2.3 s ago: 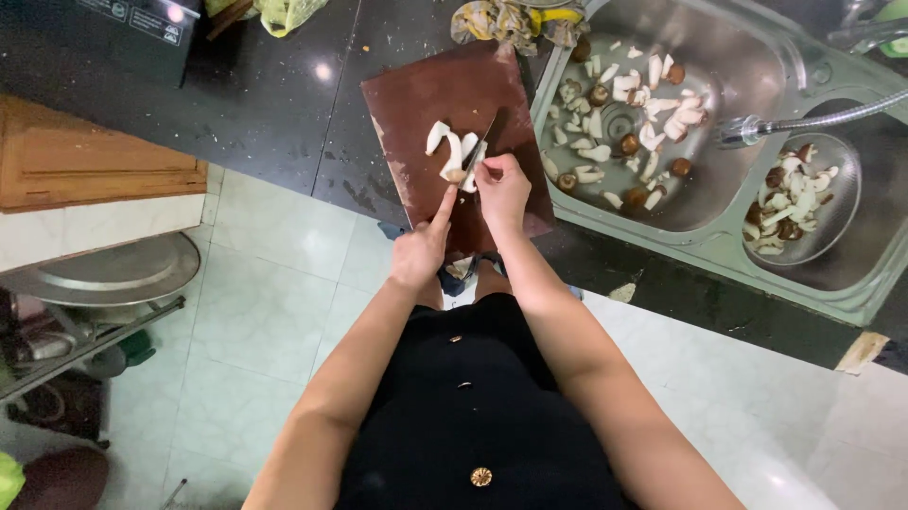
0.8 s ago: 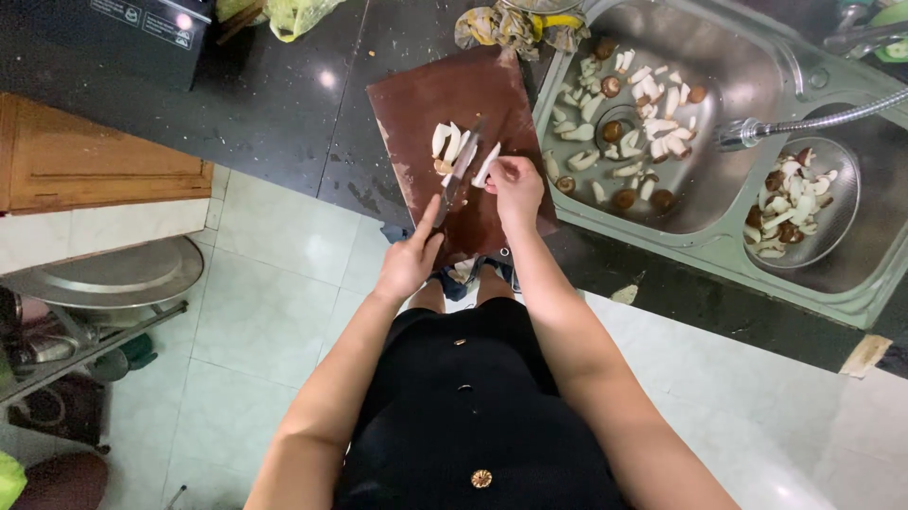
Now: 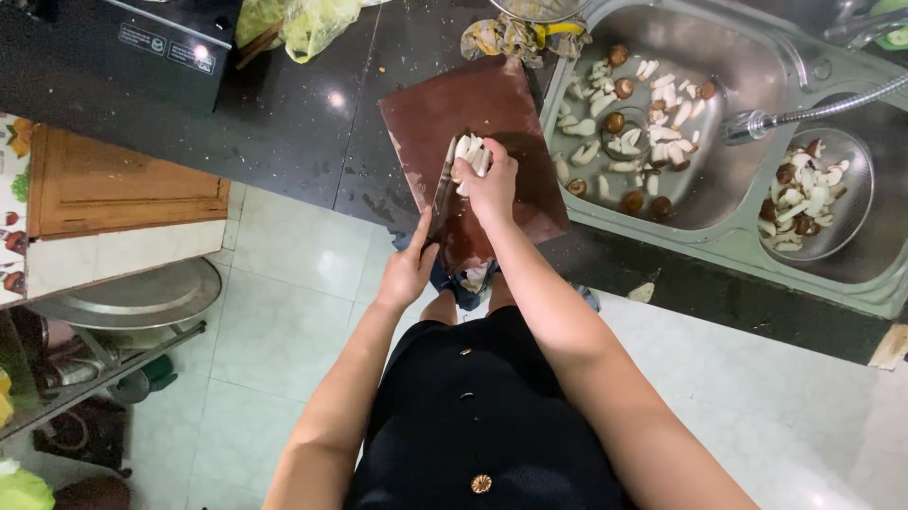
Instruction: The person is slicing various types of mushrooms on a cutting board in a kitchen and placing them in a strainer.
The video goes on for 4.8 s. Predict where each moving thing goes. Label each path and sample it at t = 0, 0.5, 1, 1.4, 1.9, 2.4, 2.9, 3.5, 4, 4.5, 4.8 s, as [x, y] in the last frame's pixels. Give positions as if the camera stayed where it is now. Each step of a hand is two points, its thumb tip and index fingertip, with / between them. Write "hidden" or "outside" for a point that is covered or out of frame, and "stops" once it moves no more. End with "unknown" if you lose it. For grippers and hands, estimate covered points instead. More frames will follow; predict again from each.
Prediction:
kitchen knife with black handle: [443, 187] [449, 176] [492, 202] [482, 188] [486, 209] [494, 195] [459, 173] [446, 180] [440, 181] [427, 195] [419, 200]
bunch of white mushroom slices: [471, 153] [485, 138] [489, 141] [489, 141] [489, 141] [489, 141] [484, 139] [494, 129] stops
small white mushroom piece: [482, 160] [487, 134] [553, 167] [520, 184] [514, 182] [512, 183] [501, 173] [486, 160] stops
left hand: [435, 249]/[425, 210] [440, 237]/[434, 195] [470, 260]/[474, 221] [460, 254]/[461, 212] [459, 272]/[465, 233] [462, 253]/[470, 216] [440, 249]/[431, 208] [439, 249]/[424, 207] [437, 247]/[421, 203] [427, 257]/[410, 216] [422, 260]/[404, 220]
right hand: [458, 163]/[485, 141] [485, 140]/[492, 131] [539, 177]/[548, 169] [506, 185]/[511, 191] [503, 185]/[506, 190] [498, 193]/[512, 180] [482, 163]/[484, 152] [507, 159]/[494, 151] [516, 164]/[507, 155] [503, 187]/[509, 168] [509, 161]/[510, 147]

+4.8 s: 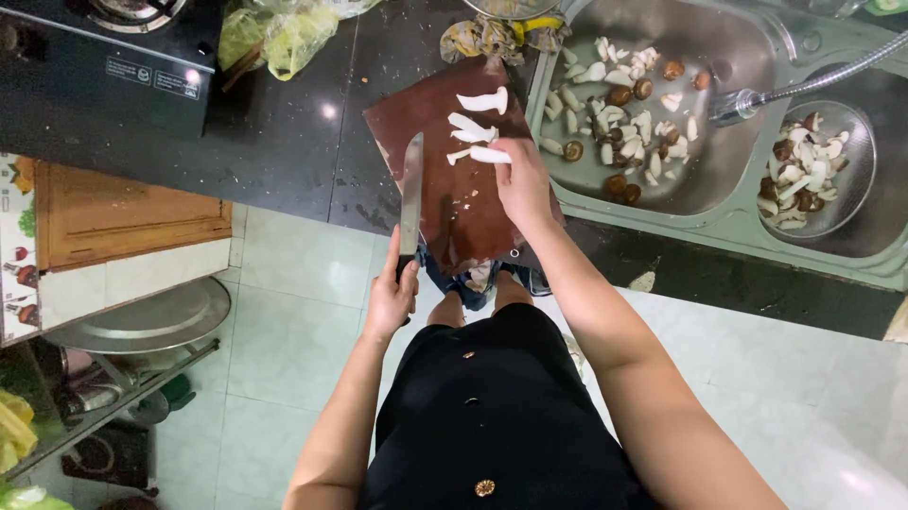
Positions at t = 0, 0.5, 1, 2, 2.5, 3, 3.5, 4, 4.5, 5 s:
kitchen knife with black handle: [410, 205] [407, 200] [425, 197] [455, 188] [453, 192] [447, 203] [442, 204] [451, 190] [433, 185] [476, 163]
bunch of white mushroom slices: [474, 126] [465, 113] [465, 129] [812, 173] [808, 152] stops
small white mushroom piece: [458, 156] [480, 141] hidden hidden hidden hidden hidden hidden hidden hidden
thick white mushroom piece: hidden hidden hidden hidden hidden hidden hidden hidden [563, 167] [503, 144]
left hand: [417, 265]/[397, 227] [413, 263]/[392, 226] [429, 258]/[409, 219] [452, 246]/[437, 204] [457, 254]/[438, 212] [454, 262]/[433, 221] [456, 261]/[430, 225] [459, 253]/[437, 212] [443, 249]/[421, 209] [474, 228]/[460, 187]
right hand: [498, 159]/[497, 145] [467, 160]/[463, 92] [470, 146]/[456, 115] [816, 191]/[814, 183] [630, 145]/[634, 127] [558, 192]/[563, 184] [540, 180]/[550, 171] [542, 170]/[550, 168] [567, 157]/[561, 164] [503, 147]/[510, 133]

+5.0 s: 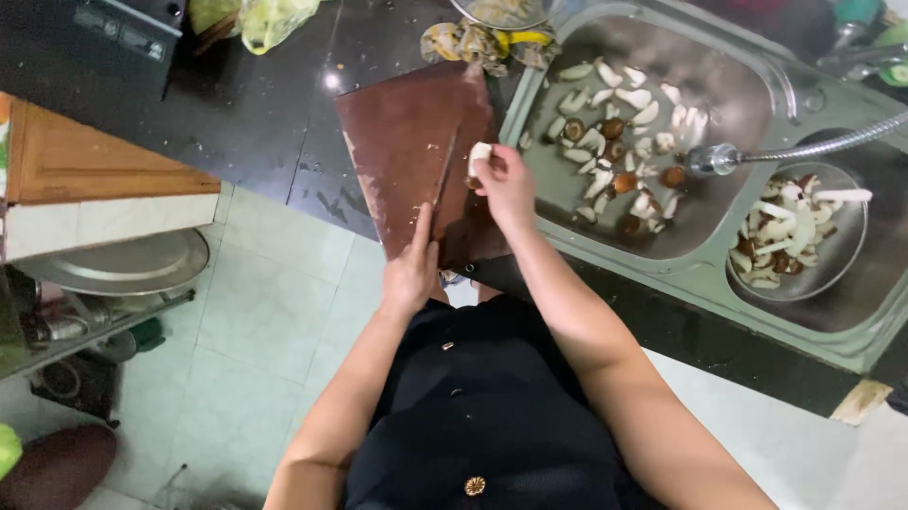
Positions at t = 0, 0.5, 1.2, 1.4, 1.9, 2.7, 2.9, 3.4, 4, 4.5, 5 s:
kitchen knife with black handle: [443, 181] [449, 194] [460, 171] [457, 171] [449, 187] [456, 187] [458, 178] [448, 182] [460, 195] [454, 180] [463, 192]
left hand: [435, 247]/[423, 205] [434, 263]/[435, 222] [447, 239]/[447, 198] [443, 240]/[444, 203] [440, 255]/[437, 219] [441, 249]/[443, 212] [450, 235]/[451, 197] [436, 255]/[432, 218] [432, 269]/[447, 226] [443, 245]/[440, 208] [449, 261]/[448, 220]
right hand: [478, 163]/[488, 148] [473, 162]/[479, 148] [470, 163]/[477, 156] [475, 163]/[486, 155] [473, 158]/[479, 154] [472, 162]/[480, 162] [472, 160]/[478, 162] [480, 158]/[491, 161] stops

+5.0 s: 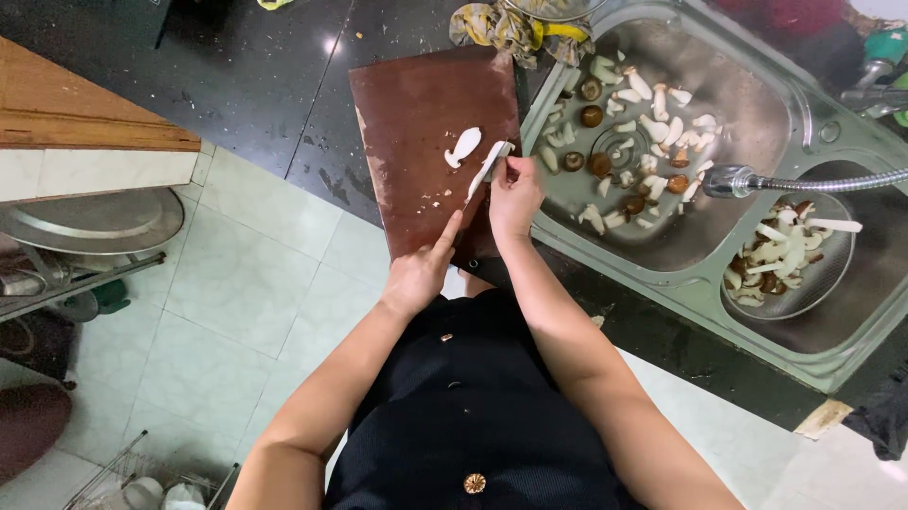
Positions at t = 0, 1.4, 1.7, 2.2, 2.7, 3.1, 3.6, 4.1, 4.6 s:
kitchen knife with black handle: [475, 187] [506, 204] [477, 188] [491, 197] [510, 190] [516, 191] [504, 195] [493, 190] [493, 176]
thick white mushroom piece: [498, 156] [499, 186] [494, 150] stops
left hand: [450, 254]/[456, 213] [478, 252]/[487, 215] [454, 251]/[449, 206] [460, 257]/[469, 215] [479, 261]/[480, 216] [486, 263]/[490, 217] [477, 267]/[477, 221] [467, 267]/[464, 219] [469, 249]/[469, 202]
right hand: [501, 161]/[509, 162] [563, 164]/[511, 167] [609, 174]/[578, 165] [664, 238]/[676, 230] [619, 206]/[623, 193] [555, 197]/[551, 176] [555, 177]/[558, 177] [585, 200]/[592, 197] [578, 179]/[576, 154]

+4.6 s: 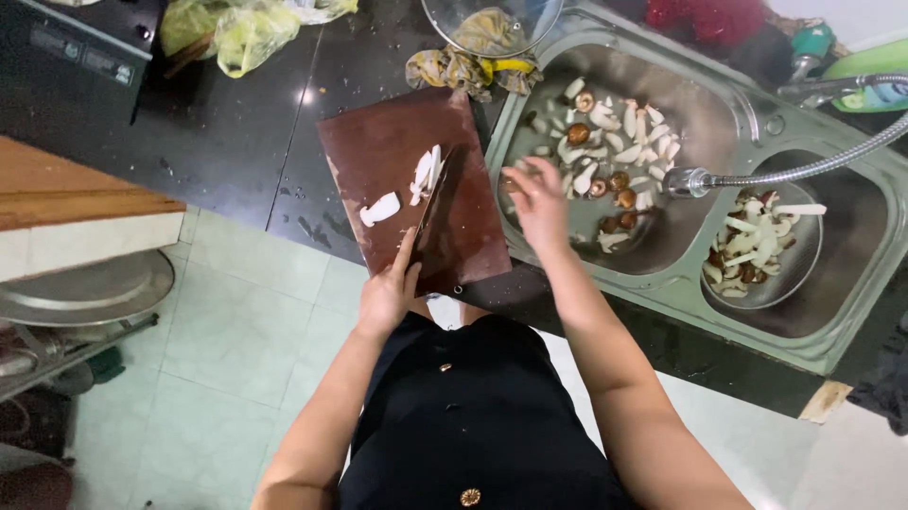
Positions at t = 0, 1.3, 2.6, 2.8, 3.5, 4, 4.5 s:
kitchen knife with black handle: [428, 203] [440, 227] [441, 214] [447, 206] [435, 188] [444, 203] [441, 203]
small brown-capped mushroom piece: [511, 184] [444, 193] [440, 196] [442, 196] [447, 174] stops
long white mushroom piece: hidden hidden hidden hidden hidden [522, 216] [535, 171]
left hand: [418, 269]/[409, 228] [415, 297]/[426, 255] [424, 282]/[426, 242] [427, 271]/[432, 234] [425, 266]/[417, 225] [424, 272]/[426, 232] [425, 273]/[423, 231]
right hand: [512, 194]/[504, 173] [456, 199]/[461, 198] [455, 200]/[461, 197] [455, 199]/[461, 197] [497, 174]/[501, 156] [525, 221]/[524, 206] [537, 188]/[541, 181]

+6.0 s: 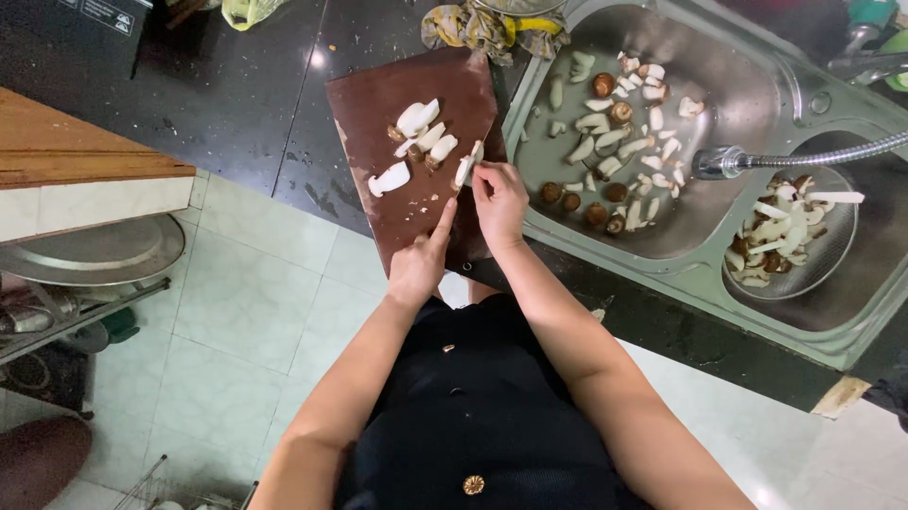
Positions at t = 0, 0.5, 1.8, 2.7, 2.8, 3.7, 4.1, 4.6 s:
kitchen knife with black handle: [463, 180] [447, 169] [452, 153] [468, 180] [458, 169] [459, 177] [465, 188] [463, 172]
short white mushroom piece: hidden hidden hidden [566, 161] [561, 157] [472, 174] [474, 172] [479, 170]
left hand: [440, 241]/[450, 205] [437, 238]/[435, 199] [437, 232]/[430, 186] [452, 245]/[456, 203] [444, 235]/[442, 192] [445, 247]/[443, 208] [438, 258]/[449, 217] [449, 237]/[448, 198]
right hand: [475, 171]/[479, 169] [477, 171]/[483, 169] [545, 132]/[550, 115] [565, 152]/[568, 153] [557, 150]/[564, 141] [475, 182]/[480, 177] stops

